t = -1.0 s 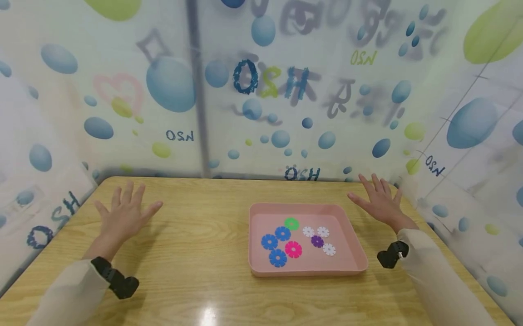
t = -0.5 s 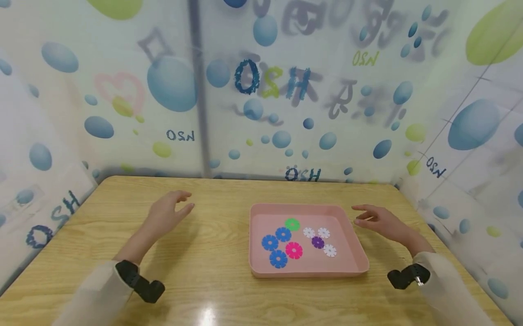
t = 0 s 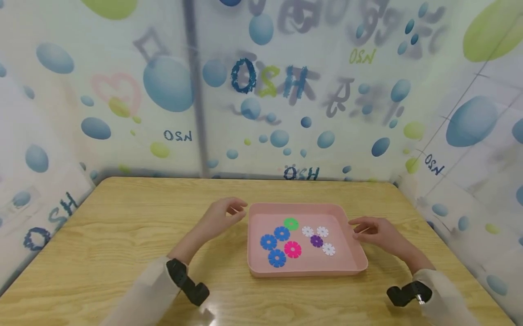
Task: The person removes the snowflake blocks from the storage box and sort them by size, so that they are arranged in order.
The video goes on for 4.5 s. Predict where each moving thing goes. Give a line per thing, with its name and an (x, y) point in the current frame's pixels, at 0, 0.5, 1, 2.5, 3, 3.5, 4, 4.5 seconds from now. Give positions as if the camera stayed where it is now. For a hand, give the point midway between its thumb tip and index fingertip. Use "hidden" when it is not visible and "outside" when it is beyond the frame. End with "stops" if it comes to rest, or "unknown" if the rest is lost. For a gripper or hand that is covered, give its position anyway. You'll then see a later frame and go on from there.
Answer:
blue snowflake block: (268, 242) (268, 242) (268, 242) (260, 229) (234, 233) (233, 239) stops
left hand: (241, 209) (269, 219) (268, 235) (257, 226) (230, 229) stops

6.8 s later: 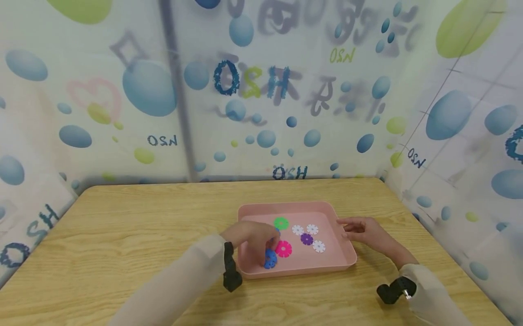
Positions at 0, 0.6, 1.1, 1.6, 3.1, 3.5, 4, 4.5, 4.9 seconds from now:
blue snowflake block: (269, 259) (265, 255) (231, 239) (202, 244) stops
left hand: (264, 257) (261, 250) (225, 234) (197, 240) (237, 222) (259, 218) (271, 229) (270, 233) (270, 233)

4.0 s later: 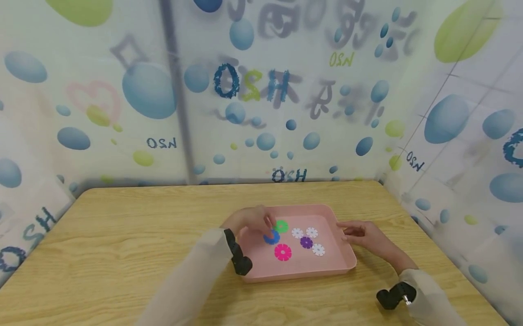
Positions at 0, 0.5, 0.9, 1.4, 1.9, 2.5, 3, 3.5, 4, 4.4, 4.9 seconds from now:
blue snowflake block: (271, 237) (273, 237) (273, 237) (272, 238) (271, 238) (262, 235) (240, 232) (192, 242) (179, 251) stops
left hand: (270, 232) (270, 236) (270, 236) (269, 237) (267, 234) (257, 230) (234, 229) (187, 238) (175, 247) (175, 250) (174, 251)

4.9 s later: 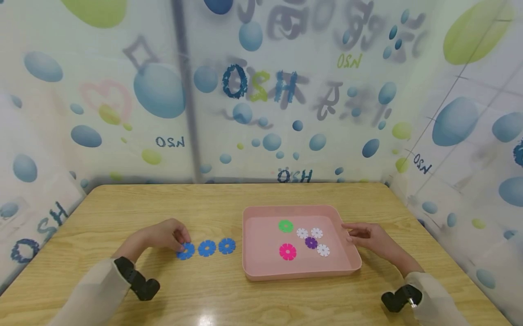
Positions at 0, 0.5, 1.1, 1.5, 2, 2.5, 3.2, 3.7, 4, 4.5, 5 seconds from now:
pink snowflake block: (288, 252) (288, 252) (288, 252) (288, 252) (288, 252) (288, 251) (289, 252) (288, 248) (286, 248) (277, 244) (258, 238)
left hand: (181, 248) (196, 235) (248, 219) (271, 224) (285, 242) (286, 251) (284, 253) (284, 249) (283, 244) (274, 238) (253, 233)

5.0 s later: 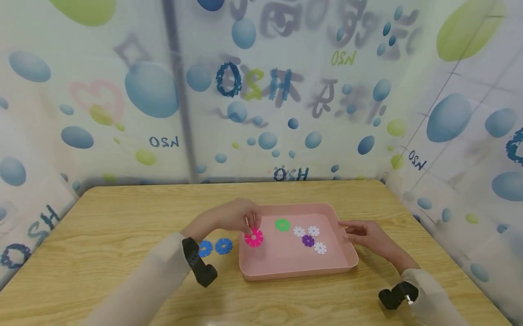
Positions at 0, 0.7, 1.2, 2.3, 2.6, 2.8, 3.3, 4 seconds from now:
pink snowflake block: (254, 237) (183, 242) (159, 251) stops
left hand: (250, 233) (179, 237) (158, 246) (162, 245) (185, 232) (207, 226) (250, 220) (279, 221)

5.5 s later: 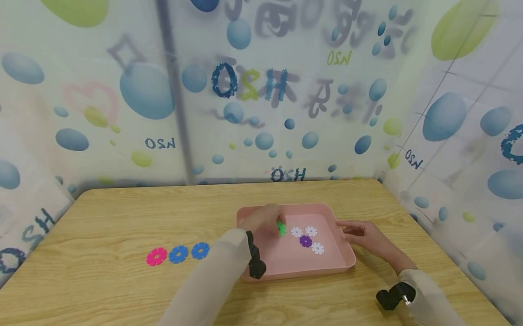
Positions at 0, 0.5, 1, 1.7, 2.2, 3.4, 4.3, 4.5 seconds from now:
green snowflake block: (280, 229) (277, 230) (272, 228) (239, 222) (189, 232) (133, 258) stops
left hand: (278, 231) (277, 227) (272, 223) (235, 218) (186, 227) (131, 254) stops

